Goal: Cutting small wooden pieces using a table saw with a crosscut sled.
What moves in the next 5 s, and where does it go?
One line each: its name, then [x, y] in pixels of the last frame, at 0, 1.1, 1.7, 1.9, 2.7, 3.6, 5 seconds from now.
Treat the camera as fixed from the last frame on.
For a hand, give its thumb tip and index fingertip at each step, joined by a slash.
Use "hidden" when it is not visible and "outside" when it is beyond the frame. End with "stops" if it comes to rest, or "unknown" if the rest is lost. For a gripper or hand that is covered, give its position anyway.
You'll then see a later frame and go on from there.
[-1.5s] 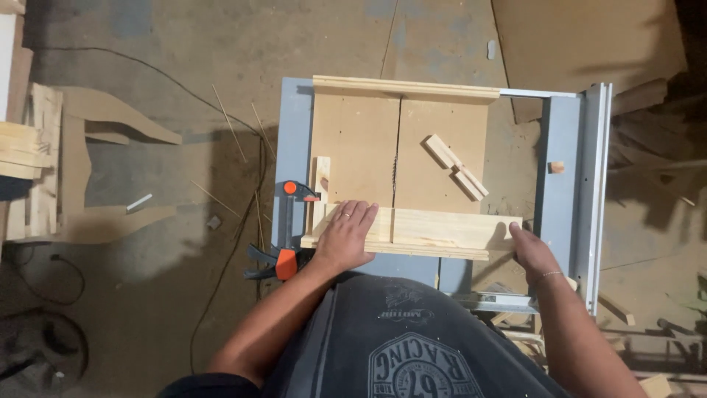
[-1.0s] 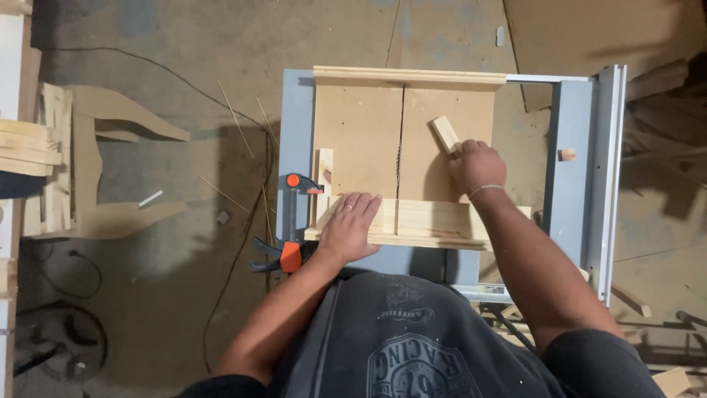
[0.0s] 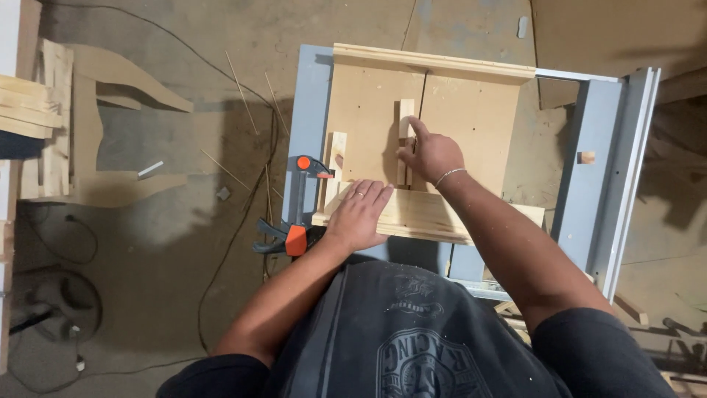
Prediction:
small notched wooden block: [404, 142] [466, 135] [392, 162] [371, 182] [339, 171] [357, 176] [350, 163]
stack of long pine slats: [437, 212] [440, 212] [461, 222] [451, 221] [436, 208] [451, 210] [449, 202]
left hand: [388, 232]/[391, 188] [385, 231]/[391, 189] [391, 214]/[373, 178] [372, 187]/[368, 175] [355, 175]/[341, 172] [347, 188]/[350, 179] [380, 220]/[384, 176]
right hand: [397, 155]/[411, 120] [456, 168]/[478, 144] [401, 196]/[408, 174] [386, 241]/[386, 210] [506, 231]/[494, 203] [521, 229]/[513, 204] [511, 223]/[502, 193]

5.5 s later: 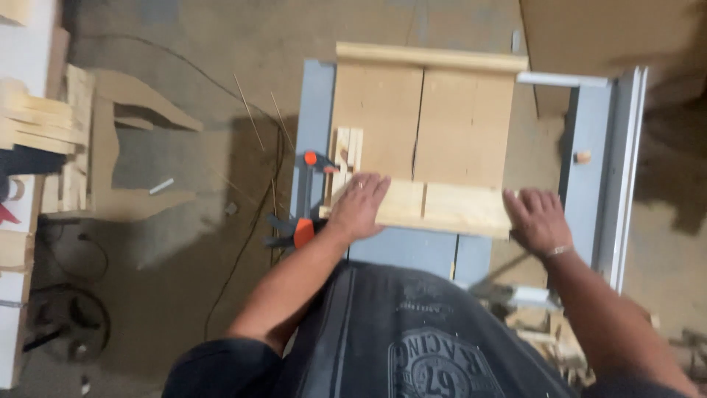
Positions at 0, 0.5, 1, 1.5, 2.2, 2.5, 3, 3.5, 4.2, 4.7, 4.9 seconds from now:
small notched wooden block: [355, 158] [355, 158] [352, 174] [352, 142] stops
stack of long pine slats: [453, 203] [447, 217] [448, 215] [449, 216] [442, 217] [435, 218] [437, 218] [464, 216] [455, 216] stops
wooden crosscut sled: [418, 138] [412, 152] stops
left hand: [385, 226]/[389, 180] [375, 211]/[367, 187] [354, 184]/[343, 185] [349, 146]/[340, 156] [350, 142]/[348, 141] [367, 179]/[367, 160] [385, 231]/[399, 205] [374, 226]/[359, 230] [333, 210]/[338, 217] stops
right hand: [514, 229]/[505, 194] [507, 244]/[501, 205] [513, 243]/[509, 205] [513, 244]/[510, 204] [508, 244]/[501, 205] [504, 247]/[498, 205] [509, 249]/[497, 205] [523, 251]/[524, 206] [521, 243]/[520, 199] stops

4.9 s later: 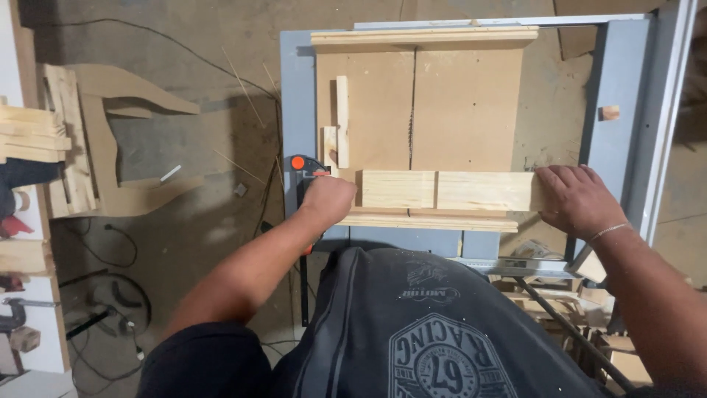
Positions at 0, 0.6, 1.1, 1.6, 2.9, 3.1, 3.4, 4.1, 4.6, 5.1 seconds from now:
stack of long pine slats: [466, 190] [467, 190] [466, 190] [473, 194] [460, 196] [446, 196] stops
left hand: [332, 199]/[340, 205] [333, 199]/[346, 201] [341, 194]/[346, 197] [342, 180]/[343, 189] [360, 176]/[355, 138] [401, 235]/[400, 174] [384, 224]/[390, 174] [383, 219]/[386, 178] [380, 206]/[389, 176] [379, 218]/[386, 178]
right hand: [540, 217]/[539, 170] [540, 220]/[539, 170] [540, 220]/[539, 170] [547, 223]/[546, 175] [532, 224]/[527, 176] [519, 226]/[516, 178] [516, 223]/[510, 178] [529, 220]/[510, 176] [526, 223]/[518, 176] [514, 224]/[509, 177]

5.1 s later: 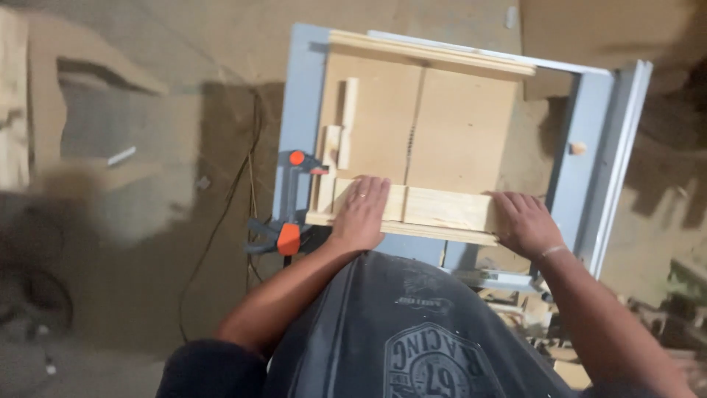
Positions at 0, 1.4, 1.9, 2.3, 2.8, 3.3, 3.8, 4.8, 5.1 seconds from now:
small notched wooden block: [348, 123] [348, 123] [348, 123] [348, 123] [348, 123] [348, 123] [348, 123] [371, 131] [398, 134]
left hand: [375, 221]/[386, 181] [377, 229]/[387, 183] [374, 218]/[386, 184] [374, 223]/[384, 184] [376, 226]/[384, 182] [375, 227]/[385, 182] [383, 236]/[385, 181] [374, 129]/[364, 131] [405, 132]/[390, 135]
right hand: [494, 238]/[493, 194] [493, 238]/[491, 196] [507, 240]/[498, 196] [498, 238]/[488, 197] [493, 240]/[490, 196] [498, 242]/[493, 195] [435, 239]/[428, 189] stops

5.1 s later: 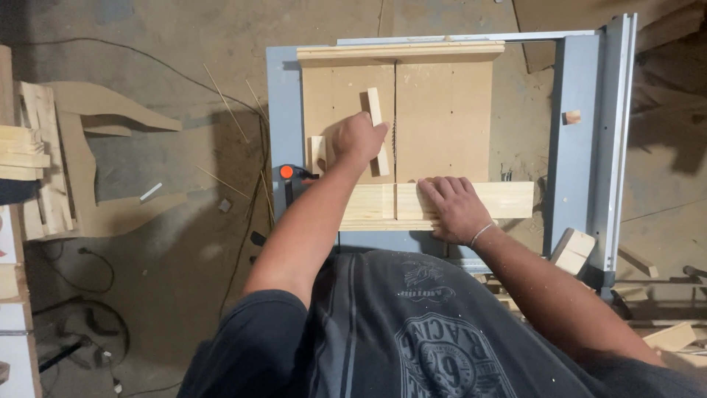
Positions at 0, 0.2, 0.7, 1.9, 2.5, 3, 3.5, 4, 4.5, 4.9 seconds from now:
small notched wooden block: [379, 132] [386, 134] [391, 138] [391, 139] [391, 139] [391, 139] [391, 139] [383, 136] [582, 154] [587, 166]
left hand: [385, 129]/[372, 133] [392, 133]/[380, 142] [395, 151]/[384, 151] [298, 190]/[270, 168] [335, 207]/[319, 205] [380, 243]/[367, 183] [379, 232]/[371, 183] stops
right hand: [435, 233]/[420, 182] [436, 232]/[420, 182] [436, 230]/[420, 181] [441, 231]/[424, 182] [442, 231]/[423, 181] [438, 234]/[421, 183] [423, 231]/[417, 179] [386, 171]/[393, 127] [570, 182]/[579, 161] [525, 205]/[535, 173]

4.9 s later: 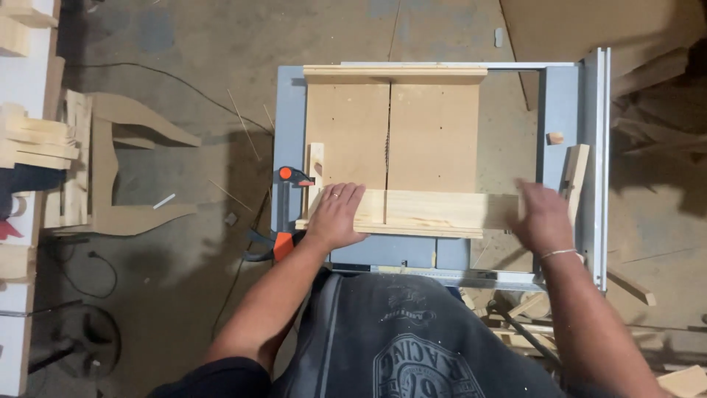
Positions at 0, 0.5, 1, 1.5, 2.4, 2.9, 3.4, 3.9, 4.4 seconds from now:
left hand: [367, 235]/[363, 188] [367, 235]/[363, 187] [370, 234]/[361, 181] [369, 212]/[361, 183] [372, 194]/[361, 182] [378, 210]/[377, 176] [370, 213]/[370, 188] [360, 227]/[360, 179] [371, 219]/[359, 177]
right hand: [510, 214]/[519, 183] [481, 227]/[467, 191] [481, 214]/[468, 189] [494, 222]/[469, 179] [521, 203]/[516, 194] [517, 190]/[522, 209] [500, 189]/[513, 212] [490, 173]/[505, 190] [486, 235]/[482, 187]

